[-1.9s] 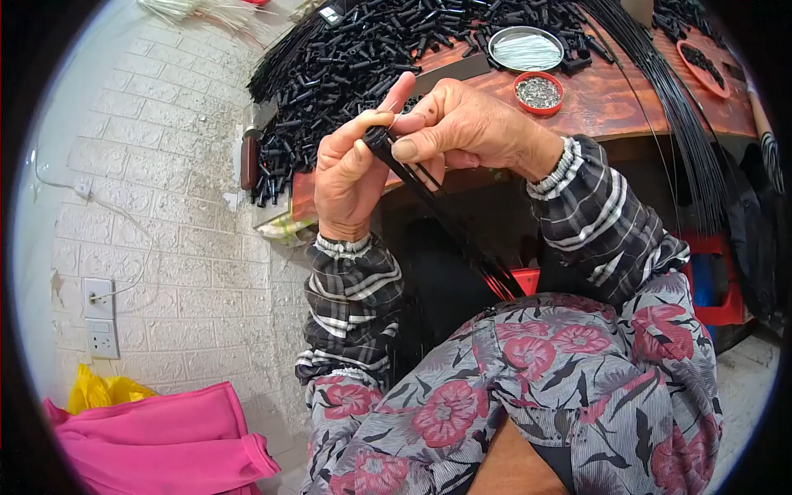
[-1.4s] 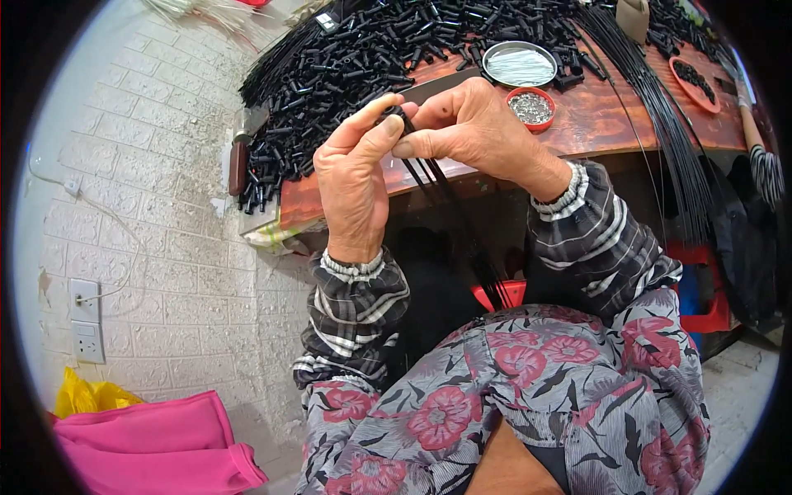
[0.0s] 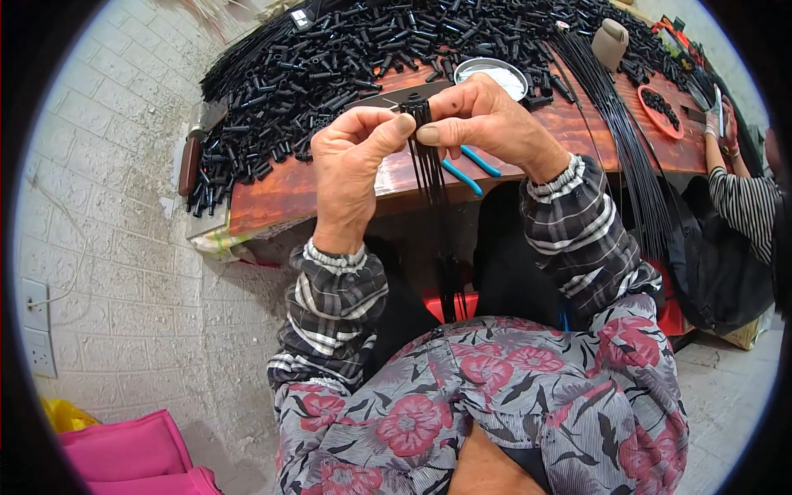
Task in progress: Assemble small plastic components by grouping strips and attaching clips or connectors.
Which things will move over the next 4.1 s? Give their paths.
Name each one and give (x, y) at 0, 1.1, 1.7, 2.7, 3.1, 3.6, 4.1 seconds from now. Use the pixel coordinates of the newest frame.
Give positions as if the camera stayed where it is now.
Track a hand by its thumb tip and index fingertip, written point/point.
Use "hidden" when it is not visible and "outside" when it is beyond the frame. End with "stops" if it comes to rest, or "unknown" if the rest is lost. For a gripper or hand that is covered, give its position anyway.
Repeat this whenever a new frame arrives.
black rib bundle with cylindrical connector: (431, 179) (409, 226) (397, 230) (377, 227) (394, 234) (361, 246) (358, 235)
blue-handled pliers: (460, 161) (460, 161) (460, 161) (460, 161) (460, 161) (440, 146) (411, 219)
left hand: (411, 131)/(406, 122) (374, 196)/(432, 206) (369, 206)/(406, 204) (360, 216)/(394, 215) (386, 231)/(414, 225) (325, 242)/(366, 237) (321, 218)/(360, 194)
right hand: (430, 147)/(431, 154) (420, 269)/(419, 267) (419, 219)/(418, 194) (408, 208)/(404, 206) (421, 222)/(432, 223) (474, 191)/(469, 154) (457, 246)/(425, 215)

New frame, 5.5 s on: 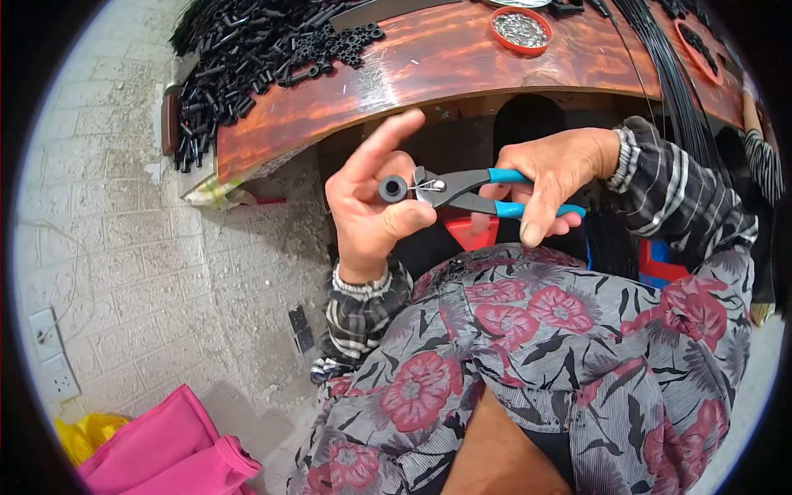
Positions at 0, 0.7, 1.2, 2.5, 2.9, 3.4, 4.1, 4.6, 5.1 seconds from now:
black rib bundle with cylindrical connector: (396, 192) (364, 169) (374, 171) (366, 152) (377, 152) (405, 147) (433, 139) (420, 108) (418, 102)
blue-handled pliers: (485, 192) (451, 116) (458, 157) (424, 118) outside (478, 3) outside (504, 32) (491, 29)
left hand: (442, 215)/(420, 135) (413, 177)/(397, 130) (348, 172)/(416, 143) (294, 133)/(385, 113) (317, 147)/(369, 146) (373, 151)/(417, 142) (410, 122)/(446, 127) (453, 111)/(446, 106) (452, 112)/(442, 99)
right hand: (541, 261)/(513, 243) (501, 133)/(479, 70) (527, 201)/(509, 183) (452, 132)/(468, 120) (547, 44)/(554, 30) (529, 33)/(527, 28) (516, 40)/(511, 31) (469, 94)/(462, 75) (460, 103)/(462, 78)

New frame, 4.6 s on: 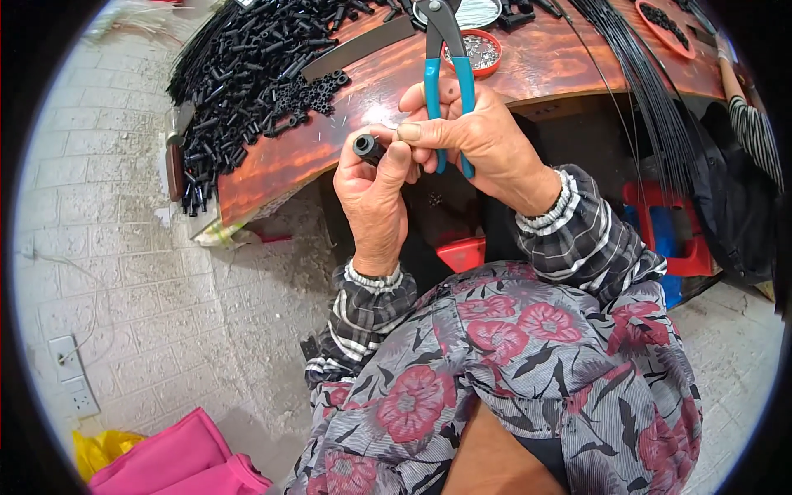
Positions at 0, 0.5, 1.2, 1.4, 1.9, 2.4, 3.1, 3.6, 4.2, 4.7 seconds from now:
black rib bundle with cylindrical connector: (381, 156) (378, 150) (396, 157) (396, 157) (397, 157) (397, 156) (398, 155) (398, 157) stops
blue-handled pliers: (447, 68) (430, 70) (455, 61) (457, 66) (464, 67) (469, 71) (472, 68) (462, 74) (467, 70) (421, 115)
left hand: (410, 155)/(407, 149) (409, 155)/(403, 143) (340, 152)/(395, 111) (338, 141)/(398, 105) (344, 142)/(404, 112) (347, 139)/(409, 114) (347, 138)/(410, 114) (350, 141)/(413, 115) stops
right hand: (419, 137)/(416, 117) (412, 148)/(414, 121) (410, 129)/(406, 104) (408, 131)/(404, 112) (413, 135)/(410, 123) (415, 135)/(413, 127) (418, 136)/(416, 129) (417, 141)/(414, 132) (418, 141)/(415, 129) (422, 129)/(417, 122)

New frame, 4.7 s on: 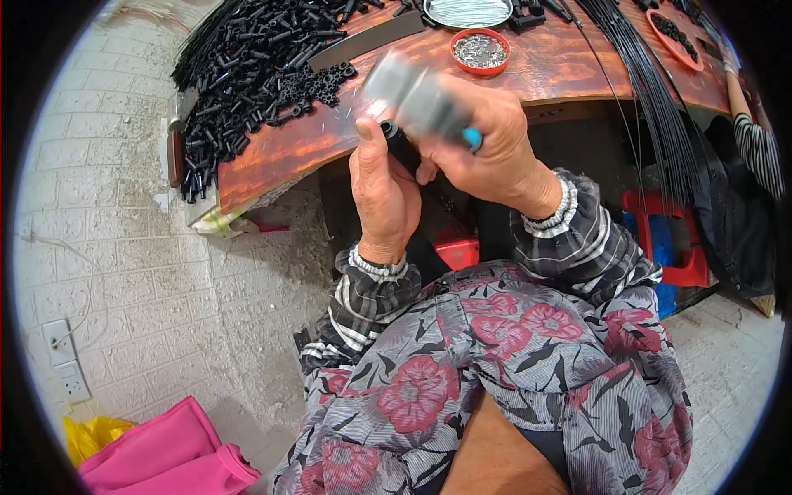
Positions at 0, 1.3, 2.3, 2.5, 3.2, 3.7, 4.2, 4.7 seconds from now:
black rib bundle with cylindrical connector: (406, 153) (369, 176) (355, 178) (347, 167) (215, 299) hidden hidden hidden
blue-handled pliers: (427, 109) (419, 141) (401, 154) (384, 149) (408, 98) stops
left hand: (354, 136)/(415, 108) (330, 154)/(393, 137) (309, 156)/(382, 144) (294, 154)/(360, 131) (85, 344)/(101, 332) (354, 279)/(352, 280) (343, 240)/(342, 236) (398, 211)/(404, 206)
right hand: (428, 123)/(423, 116) (482, 136)/(464, 108) (454, 153)/(470, 139) (440, 150)/(454, 139) (510, 49)/(511, 45) (615, 57)/(618, 53) (627, 46)/(632, 46) (628, 13)/(640, 39)

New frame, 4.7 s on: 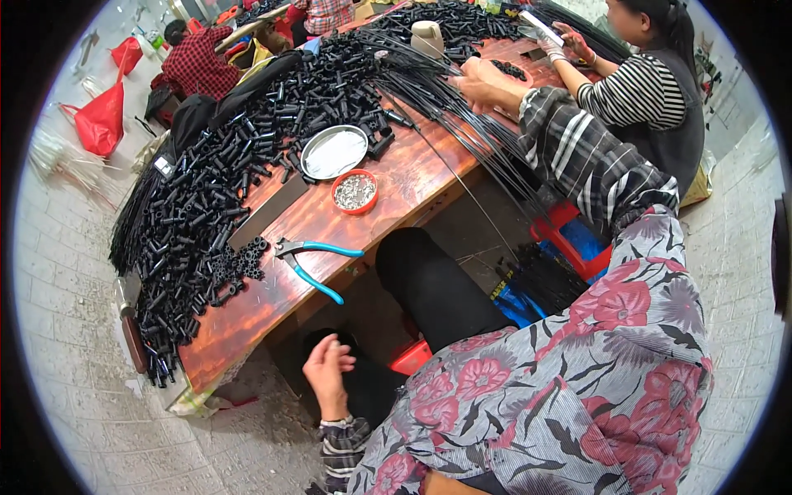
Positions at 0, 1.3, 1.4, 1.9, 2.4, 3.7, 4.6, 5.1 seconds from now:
bundle of loose black ribs: (468, 101) (479, 62) (439, 66) (389, 153) (225, 341) (223, 370) (210, 403) (212, 393)
left hand: (342, 354)/(345, 348) (492, 245)/(490, 241) (468, 262)/(469, 258) (436, 347)/(447, 333) (228, 359)/(227, 321) (221, 368)/(219, 344) (211, 403)/(203, 364) (223, 398)/(213, 357)
right hand: (458, 87)/(475, 104) outside/(457, 6) outside (298, 146)/(316, 163) (303, 341)/(261, 318) (291, 363)/(313, 361) (225, 267)/(226, 274) (238, 361)/(238, 364)

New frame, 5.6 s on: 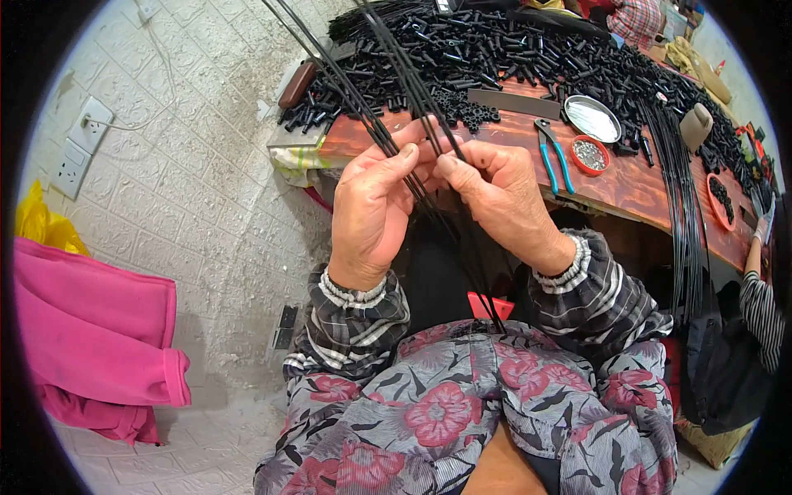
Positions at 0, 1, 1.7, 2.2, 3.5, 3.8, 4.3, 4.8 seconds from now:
bundle of loose black ribs: (408, 167) (371, 131) (445, 96) (451, 111) (554, 73) (529, 108) (482, 192) (512, 163)
single black rib: hidden (686, 185) (570, 60) hidden hidden hidden hidden hidden
left hand: (418, 155)/(441, 136) (382, 132)/(404, 112) (481, 109)/(506, 108) (481, 107)/(499, 103) outside (551, 97)/(563, 103) (485, 154)/(487, 127) (542, 105)/(547, 87)
right hand: (449, 167)/(440, 183) (671, 192)/(673, 188) (588, 84)/(583, 88) (493, 153)/(499, 146) (531, 99)/(533, 111) (517, 167)/(516, 172) (514, 246)/(514, 234) (508, 249)/(513, 252)

